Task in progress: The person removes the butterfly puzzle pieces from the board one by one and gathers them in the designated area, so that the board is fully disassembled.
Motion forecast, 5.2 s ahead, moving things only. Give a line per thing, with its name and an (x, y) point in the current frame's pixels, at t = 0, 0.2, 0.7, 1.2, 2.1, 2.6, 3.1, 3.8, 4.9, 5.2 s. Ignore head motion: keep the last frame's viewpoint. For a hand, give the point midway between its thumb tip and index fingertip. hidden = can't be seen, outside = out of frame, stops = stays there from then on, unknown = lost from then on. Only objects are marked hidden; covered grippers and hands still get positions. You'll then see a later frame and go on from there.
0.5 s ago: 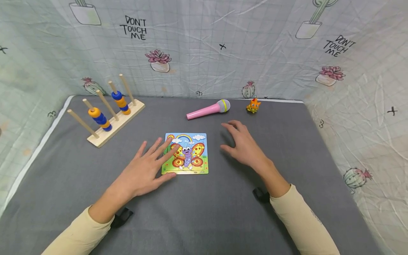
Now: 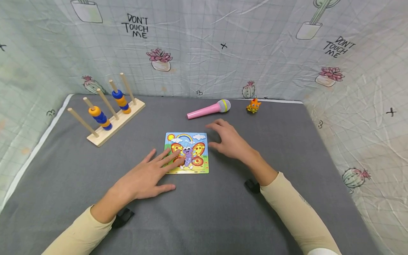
right hand: (206, 136) (199, 136) (183, 138) (172, 141) (170, 141) (172, 140) (172, 140) (172, 141) (174, 140) (175, 140)

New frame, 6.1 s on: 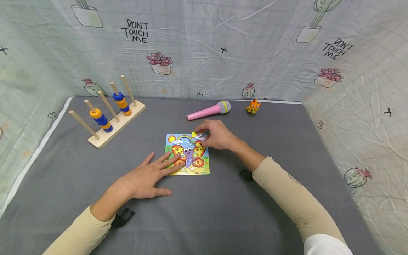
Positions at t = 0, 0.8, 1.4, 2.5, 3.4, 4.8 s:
jigsaw piece with yellow sun: (198, 137) (216, 136) (219, 136) (218, 135) (217, 136) (216, 132)
right hand: (198, 138) (216, 135) (219, 136) (218, 135) (217, 135) (204, 132)

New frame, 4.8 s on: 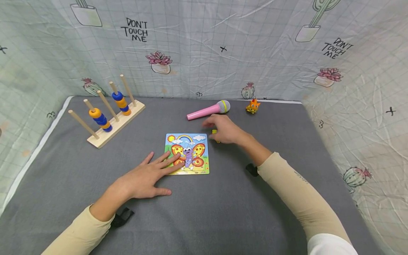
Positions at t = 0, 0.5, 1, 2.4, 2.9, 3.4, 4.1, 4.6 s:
right hand: (205, 132) (190, 137) (183, 142) stops

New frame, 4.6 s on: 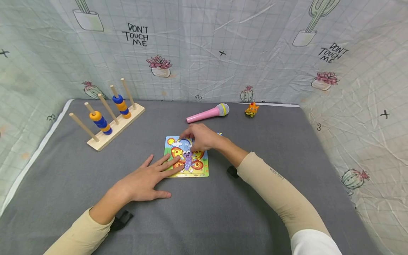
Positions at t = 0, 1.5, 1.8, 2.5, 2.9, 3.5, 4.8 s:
jigsaw piece with rainbow: (186, 143) (199, 141) (204, 139) (215, 138) (220, 137) (230, 137) (232, 138)
right hand: (184, 145) (197, 142) (202, 140) (214, 138) (220, 138) (230, 137) (231, 138)

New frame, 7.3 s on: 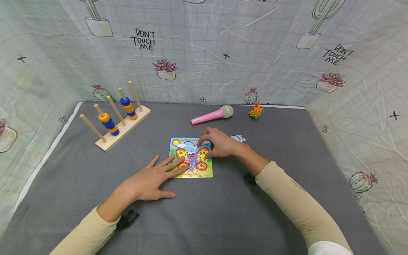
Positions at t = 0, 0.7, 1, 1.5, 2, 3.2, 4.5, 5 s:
jigsaw piece with cloud and wing tip: (205, 145) (205, 145) (205, 145) (203, 143) (202, 144) (217, 143) (248, 139) (251, 140)
right hand: (200, 153) (200, 153) (199, 151) (199, 146) (200, 146) (217, 142) (248, 138) (252, 139)

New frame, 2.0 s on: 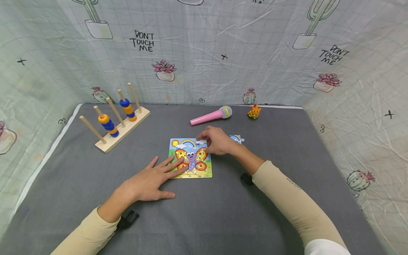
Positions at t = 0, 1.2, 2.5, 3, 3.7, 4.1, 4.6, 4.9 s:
jigsaw piece with cloud and wing tip: (201, 144) (216, 143) (246, 138) stops
right hand: (199, 146) (216, 142) (246, 138) (250, 139) (250, 139) (250, 140) (250, 138) (244, 134)

